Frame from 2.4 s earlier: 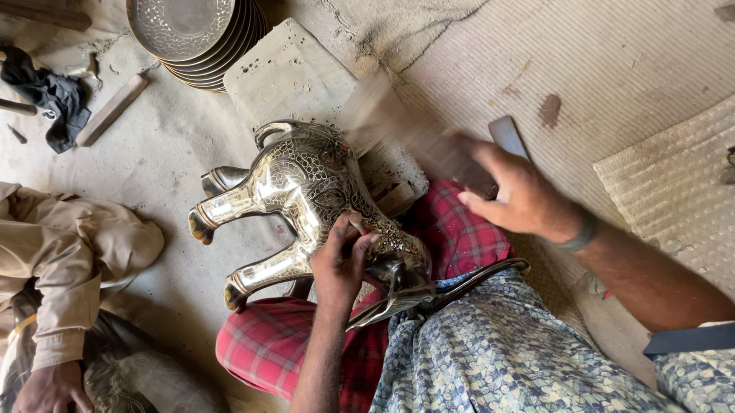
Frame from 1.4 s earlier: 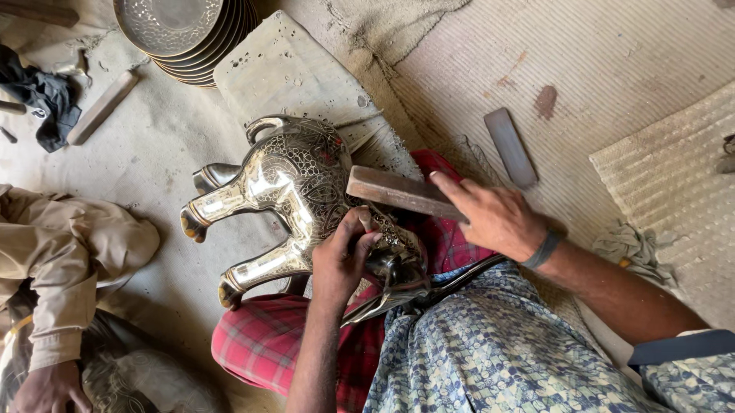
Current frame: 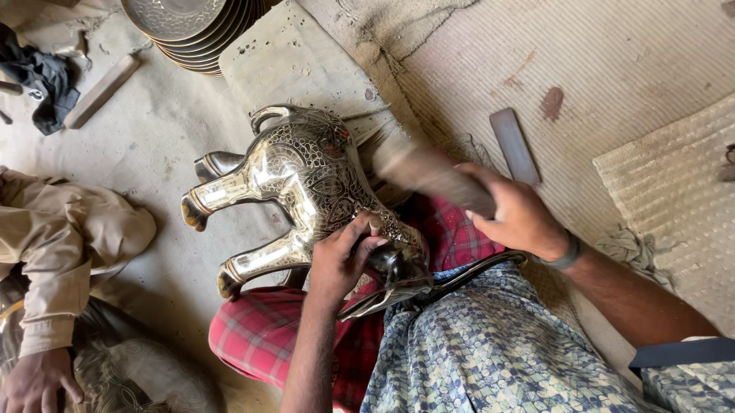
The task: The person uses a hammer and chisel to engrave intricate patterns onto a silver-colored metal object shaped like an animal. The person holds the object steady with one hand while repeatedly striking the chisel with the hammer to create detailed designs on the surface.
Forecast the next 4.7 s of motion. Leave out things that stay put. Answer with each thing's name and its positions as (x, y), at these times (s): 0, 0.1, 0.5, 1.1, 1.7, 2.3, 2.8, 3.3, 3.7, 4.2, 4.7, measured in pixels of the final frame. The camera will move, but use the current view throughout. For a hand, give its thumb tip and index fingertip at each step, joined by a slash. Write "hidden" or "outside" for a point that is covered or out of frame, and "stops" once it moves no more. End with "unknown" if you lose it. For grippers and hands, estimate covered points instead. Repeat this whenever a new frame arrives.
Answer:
wooden bar mallet: (442, 181) (515, 144) (473, 183) (454, 181) (438, 175) (442, 122) (446, 182) (455, 175) (426, 118) (424, 158) (406, 191)
small metal chisel: (374, 227) (377, 227) (376, 225) (354, 221) (356, 220) (357, 222) (353, 225) (349, 228) (348, 227) (349, 224) (219, 328)
left hand: (382, 241)/(374, 215) (383, 241)/(375, 216) (384, 241)/(373, 211) (371, 235)/(352, 210) (371, 236)/(351, 208) (372, 238)/(356, 214) (372, 237)/(355, 211) (363, 236)/(346, 218) (362, 238)/(347, 219) (366, 237)/(349, 214) (247, 324)/(208, 322)
right hand: (468, 212)/(466, 191) (478, 215)/(477, 187) (496, 208)/(488, 179) (462, 188)/(442, 154) (485, 180)/(457, 160) (454, 187)/(443, 161) (488, 177)/(460, 148) (479, 186)/(454, 149) (444, 183)/(436, 160) (461, 169)/(442, 150) (443, 208)/(425, 167)

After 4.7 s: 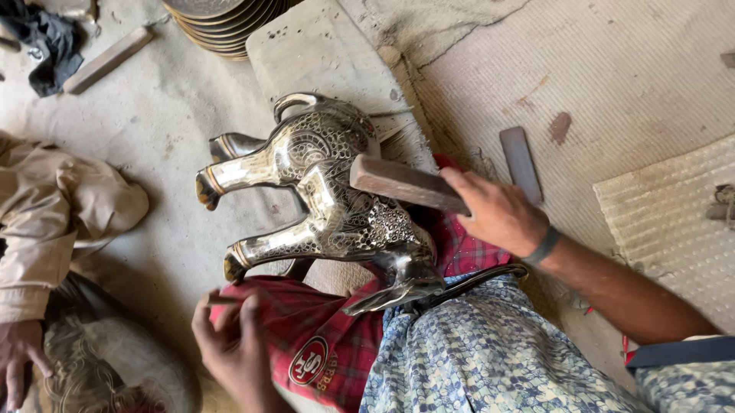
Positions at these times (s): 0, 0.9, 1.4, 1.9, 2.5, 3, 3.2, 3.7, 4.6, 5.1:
wooden bar mallet: (423, 189) (420, 181) (388, 186) (403, 161) (352, 193) (411, 192) (423, 184) (465, 155) (409, 141) (420, 187)
small metal chisel: (220, 301) (333, 228) (334, 230) (331, 225) (342, 226) (336, 228) (341, 213) (372, 196) (353, 206) (347, 206)
left hand: (249, 301)/(210, 294) (351, 235)/(329, 219) (351, 234)/(337, 227) (352, 233)/(333, 221) (358, 232)/(343, 228) (350, 233)/(331, 224) (353, 225)/(334, 210) (372, 218)/(369, 186) (365, 216)/(349, 193) (365, 214)/(355, 205)
right hand: (456, 211)/(445, 168) (474, 207)/(442, 163) (434, 186)/(368, 174) (469, 173)/(409, 153) (437, 185)/(377, 184) (475, 195)/(416, 174) (468, 222)/(442, 167) (476, 222)/(479, 166) (448, 199)/(438, 153) (454, 183)/(413, 164)

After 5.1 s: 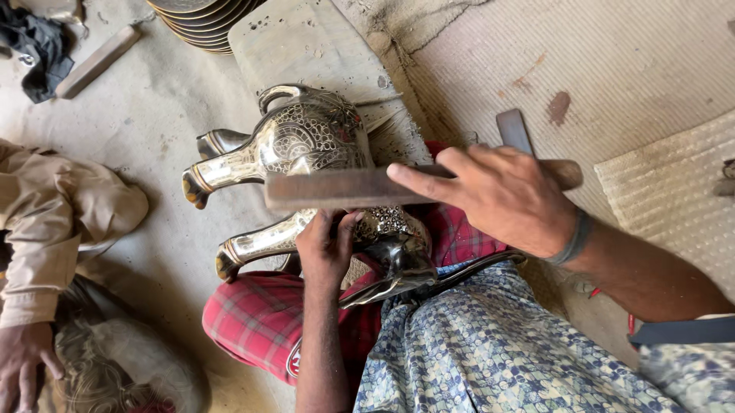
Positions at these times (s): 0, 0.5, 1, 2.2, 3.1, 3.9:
wooden bar mallet: (408, 185) (409, 174) (408, 119) (385, 156) (391, 195) (384, 189)
small metal chisel: (337, 206) (330, 207) (347, 204) (348, 223) (351, 226) (344, 223)
left hand: (356, 214)/(345, 205) (341, 212)/(325, 198) (359, 218)/(347, 199) (364, 236)/(351, 223) (364, 239)/(351, 224) (361, 238)/(345, 230)
right hand: (442, 179)/(399, 163) (470, 192)/(439, 157) (445, 187)/(433, 136) (447, 202)/(423, 146) (471, 216)/(422, 183) (455, 188)/(403, 177)

